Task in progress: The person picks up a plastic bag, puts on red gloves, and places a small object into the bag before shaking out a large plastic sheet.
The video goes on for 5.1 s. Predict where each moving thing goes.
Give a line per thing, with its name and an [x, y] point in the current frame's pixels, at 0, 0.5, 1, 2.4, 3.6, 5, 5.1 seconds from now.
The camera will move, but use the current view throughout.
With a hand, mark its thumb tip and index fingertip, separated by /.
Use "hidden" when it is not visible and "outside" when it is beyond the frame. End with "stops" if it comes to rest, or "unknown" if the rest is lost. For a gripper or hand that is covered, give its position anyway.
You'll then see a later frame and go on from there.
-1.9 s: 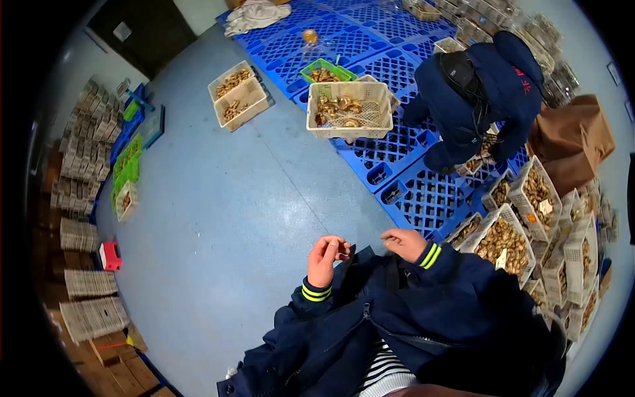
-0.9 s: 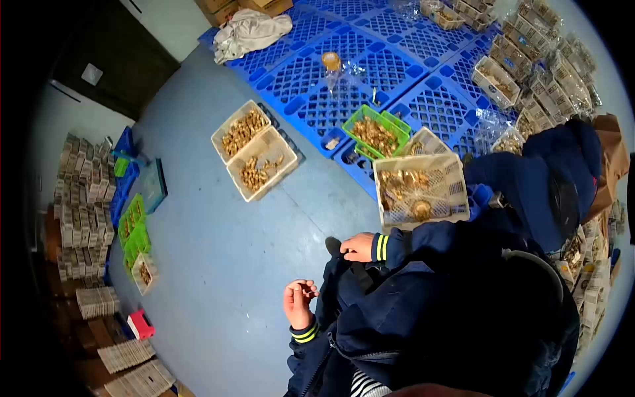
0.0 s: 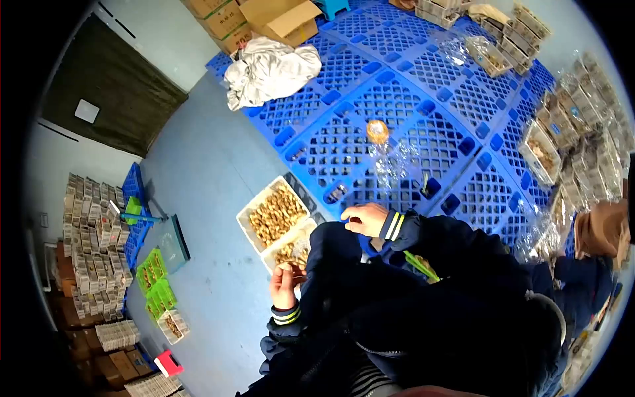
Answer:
small clear plastic packaging bag: hidden hidden hidden [250, 27] [255, 47] [229, 28] [229, 26]
folded stack of large plastic bags: hidden hidden hidden [250, 27] [255, 47] [229, 28] [229, 26]
open cardboard box: [283, 18] [283, 18] [283, 18] [271, 12] [257, 17] stops
left hand: [286, 264]/[293, 263] [252, 109]/[259, 111] [284, 23]/[289, 25] [270, 1]/[273, 1] [281, 7]/[284, 7] [266, 8]/[268, 8] [258, 8]/[260, 10]
right hand: [347, 223]/[345, 215] [371, 83]/[371, 87] [370, 33]/[371, 39] [265, 18]/[266, 20] [254, 48]/[254, 46] [241, 25]/[241, 26] [244, 16]/[244, 18]

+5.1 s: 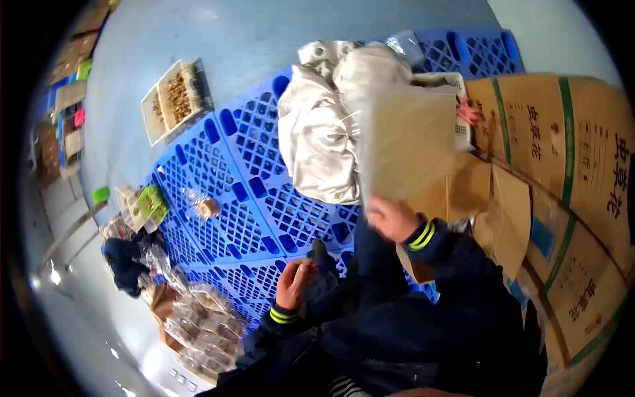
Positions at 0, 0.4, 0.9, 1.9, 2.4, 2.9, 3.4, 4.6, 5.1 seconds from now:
small clear plastic packaging bag: [407, 144] [212, 282] [149, 295] [115, 277] [109, 268] [111, 268] [113, 263] [108, 264] [119, 267]
folded stack of large plastic bags: [409, 144] [217, 283] [149, 295] [115, 277] [109, 268] [111, 268] [113, 263] [109, 264] [119, 267]
left hand: [302, 264]/[310, 259] [218, 288]/[225, 289] [166, 303]/[173, 303] [116, 277]/[121, 276] [108, 268]/[111, 267] [110, 267]/[112, 264] [111, 263]/[111, 260] [111, 273]/[113, 276] [109, 267]/[109, 267]
right hand: [372, 211]/[369, 205] [253, 317]/[246, 312] [169, 317]/[160, 309] [114, 277]/[116, 277] [107, 270]/[110, 268] [108, 269]/[112, 269] [109, 259]/[111, 260] [98, 246]/[96, 244] [113, 246]/[115, 245]

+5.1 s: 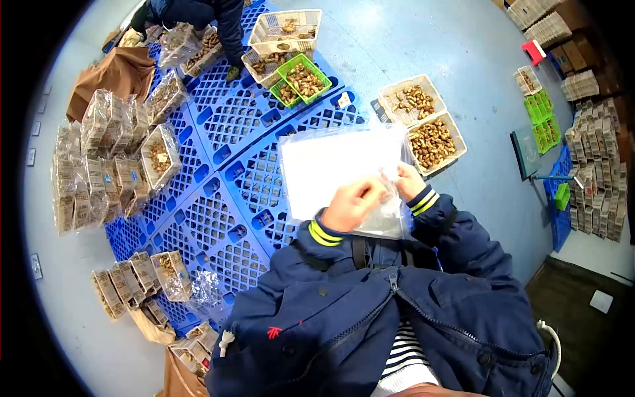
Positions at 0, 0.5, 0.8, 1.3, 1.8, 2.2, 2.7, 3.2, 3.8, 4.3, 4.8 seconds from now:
small clear plastic packaging bag: [342, 179] [367, 159] [292, 114] [288, 111] [282, 44] outside [262, 9] [235, 4] outside outside outside
folded stack of large plastic bags: [339, 179] [370, 155] [444, 105] [439, 36] outside outside outside outside outside outside outside
left hand: [377, 191]/[377, 192] [283, 150]/[288, 153] [228, 136]/[232, 139] [269, 105]/[268, 102] [279, 21]/[281, 22] outside [265, 1]/outside outside outside outside outside
right hand: [385, 172]/[380, 166] [434, 155]/[429, 151] [500, 121]/[492, 118] [473, 54]/[470, 60] [445, 7]/[441, 9] outside outside outside outside outside outside

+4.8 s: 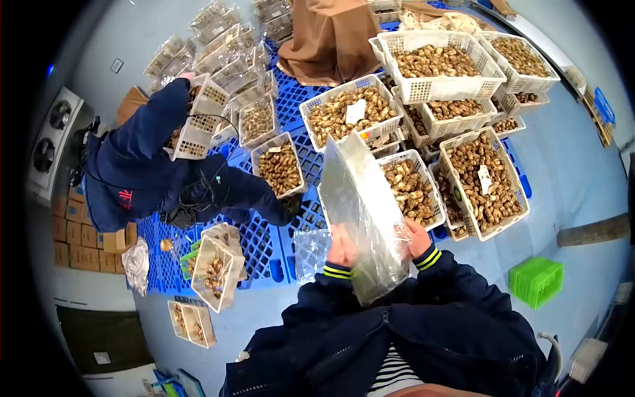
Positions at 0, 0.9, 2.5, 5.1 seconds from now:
folded stack of large plastic bags: [362, 218] [370, 172] [321, 197] [285, 232]
large clear plastic bag: hidden hidden [275, 214] [271, 240]
left hand: [335, 225]/[349, 220] [292, 217]/[296, 223] [236, 235]/[244, 236] [201, 250]/[205, 248]
right hand: [399, 222]/[393, 225] [470, 182]/[465, 192] [399, 149]/[397, 151] [307, 316]/[275, 273]

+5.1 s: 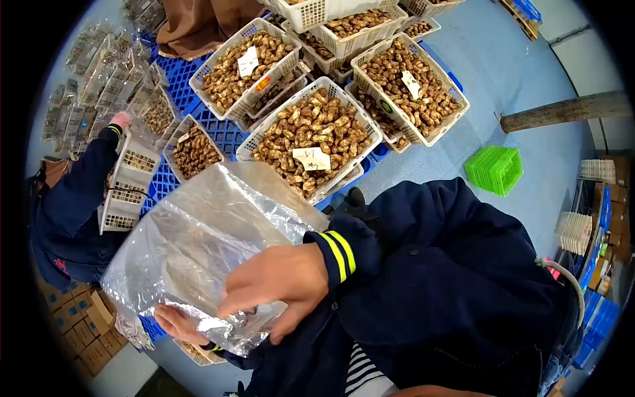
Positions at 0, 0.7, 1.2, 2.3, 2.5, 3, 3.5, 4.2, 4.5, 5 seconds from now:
folded stack of large plastic bags: [208, 248] [194, 252] [185, 252] [256, 196] [310, 136] [241, 175] [220, 247] hidden hidden hidden
large clear plastic bag: [203, 258] [230, 209] [224, 207] [250, 218] [246, 260] [298, 391] [291, 356] outside outside outside
left hand: [154, 303]/[156, 297] [278, 163]/[288, 164] [282, 177]/[263, 171] [174, 265]/[169, 258] [183, 353]/[180, 353] outside [332, 391]/[332, 390] outside outside outside
right hand: [283, 334]/[222, 310] [290, 154]/[277, 175] [281, 165]/[264, 161] [354, 74]/[345, 78] [356, 87]/[355, 91] [280, 147]/[284, 141] [228, 292]/[232, 291] outside outside outside

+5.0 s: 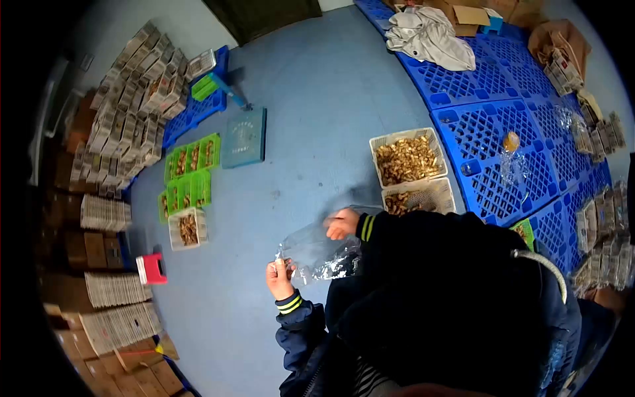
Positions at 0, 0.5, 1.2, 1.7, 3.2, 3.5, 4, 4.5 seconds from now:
large clear plastic bag: [319, 250] [300, 84] [311, 1] outside outside outside outside [353, 6]
red rubber glove: hidden [411, 5] [411, 5] [411, 5] outside outside outside [355, 2]
red rubber glove: hidden hidden hidden outside outside outside outside [360, 17]
left hand: [277, 258]/[282, 262] [259, 74]/[258, 82] outside outside outside outside outside [358, 15]/[355, 18]
right hand: [325, 219]/[324, 226] [344, 70]/[341, 75] [381, 2]/[381, 5] [420, 12]/[419, 14] outside outside outside [348, 7]/[346, 11]

